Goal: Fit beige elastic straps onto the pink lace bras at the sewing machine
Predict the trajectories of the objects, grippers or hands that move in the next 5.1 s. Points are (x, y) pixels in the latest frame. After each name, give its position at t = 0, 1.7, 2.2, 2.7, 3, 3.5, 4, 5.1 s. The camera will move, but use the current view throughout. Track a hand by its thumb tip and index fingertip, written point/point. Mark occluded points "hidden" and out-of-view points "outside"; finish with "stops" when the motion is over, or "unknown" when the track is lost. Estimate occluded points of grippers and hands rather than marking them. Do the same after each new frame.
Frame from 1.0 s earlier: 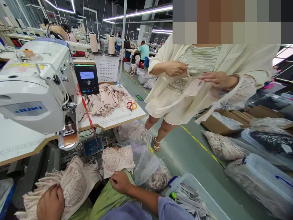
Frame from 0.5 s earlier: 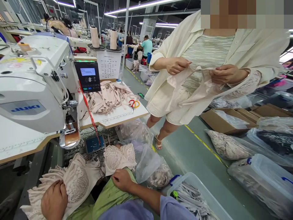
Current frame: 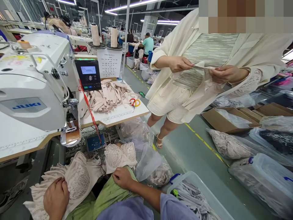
pink lace bra: (120, 156) (120, 156) (120, 156) (120, 156) (120, 156) (112, 159) (118, 158) (119, 155)

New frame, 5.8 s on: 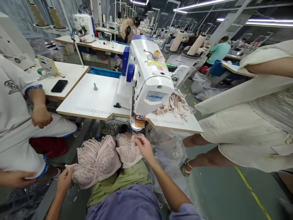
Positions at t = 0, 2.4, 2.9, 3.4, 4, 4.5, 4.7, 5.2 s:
pink lace bra: (114, 159) (144, 156) (150, 145) (148, 139) (148, 143) (147, 146) (147, 146) (145, 147)
beige elastic strap: hidden hidden hidden hidden hidden (163, 95) (158, 94) (161, 105)
left hand: (73, 167)/(75, 169) (136, 159)/(135, 155) (138, 148)/(138, 147) (139, 143)/(138, 143) (140, 145)/(138, 144) (137, 150)/(135, 148) unknown

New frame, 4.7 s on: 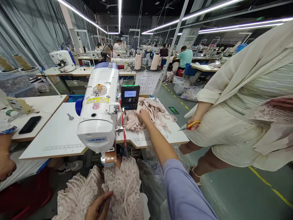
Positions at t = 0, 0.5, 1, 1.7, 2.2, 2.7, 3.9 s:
pink lace bra: (122, 192) (120, 195) (120, 208) (114, 179) (117, 181) (110, 181) (113, 184)
beige elastic strap: (137, 114) (136, 129) (126, 176) (119, 156) (119, 154) (112, 160) (116, 160)
right hand: (137, 114)/(140, 113) (134, 129)/(138, 129) (122, 181)/(123, 180) (119, 149)/(120, 150) (119, 145)/(121, 146) (115, 146)/(117, 146) (114, 163)/(114, 166)

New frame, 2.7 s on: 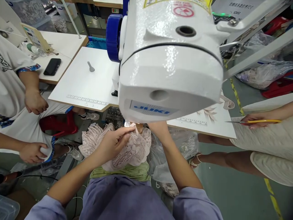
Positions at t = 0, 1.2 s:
pink lace bra: (130, 149) (135, 154)
left hand: (130, 136)/(135, 129) (132, 142)/(138, 137)
right hand: (141, 114)/(143, 115) (140, 134)/(138, 136)

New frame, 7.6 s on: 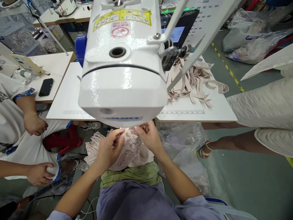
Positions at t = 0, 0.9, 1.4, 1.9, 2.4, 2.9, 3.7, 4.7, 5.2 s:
pink lace bra: (133, 150) (139, 170) (138, 171) (137, 171) (138, 171) (139, 170) (142, 169) (177, 150) (225, 135)
beige elastic strap: (131, 131) (140, 156) (137, 158) (138, 158) (139, 158) (139, 157) (144, 150) (200, 126) (272, 116)
left hand: (122, 137)/(123, 131) (136, 154)/(137, 160) (137, 154)/(135, 162) (136, 154)/(135, 161) (136, 154)/(136, 161) (138, 152)/(137, 160) (145, 154)/(146, 154) (147, 151)/(146, 147) (137, 155)/(137, 153)
right hand: (136, 126)/(138, 122) (139, 165)/(137, 161) (137, 168)/(138, 166) (138, 167)/(139, 167) (139, 166)/(141, 167) (140, 163)/(142, 166) (147, 153)/(145, 148) (210, 130)/(207, 126) (280, 117)/(281, 114)

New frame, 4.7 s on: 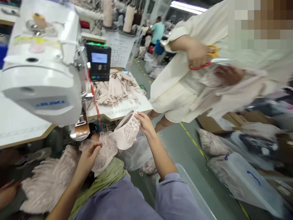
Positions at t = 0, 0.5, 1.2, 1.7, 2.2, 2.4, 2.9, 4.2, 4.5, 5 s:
pink lace bra: (123, 136) (143, 117) (132, 135) (100, 154) (87, 171) (102, 165) (116, 158) (88, 169) stops
beige elastic strap: (130, 115) (153, 102) (137, 124) (102, 142) (83, 154) (105, 147) (131, 146) (80, 159) stops
left hand: (102, 146)/(102, 144) (97, 157)/(98, 156) (83, 158)/(85, 156) (75, 165)/(76, 161) (61, 173)/(60, 170) (77, 166)/(77, 162) (90, 163)/(89, 166) (76, 164)/(83, 159) stops
right hand: (134, 116)/(134, 114) (154, 102)/(156, 101) (135, 126)/(136, 125) (99, 155)/(101, 153) (84, 162)/(87, 158) (105, 154)/(108, 149) (130, 149)/(132, 145) (81, 161)/(83, 157) stops

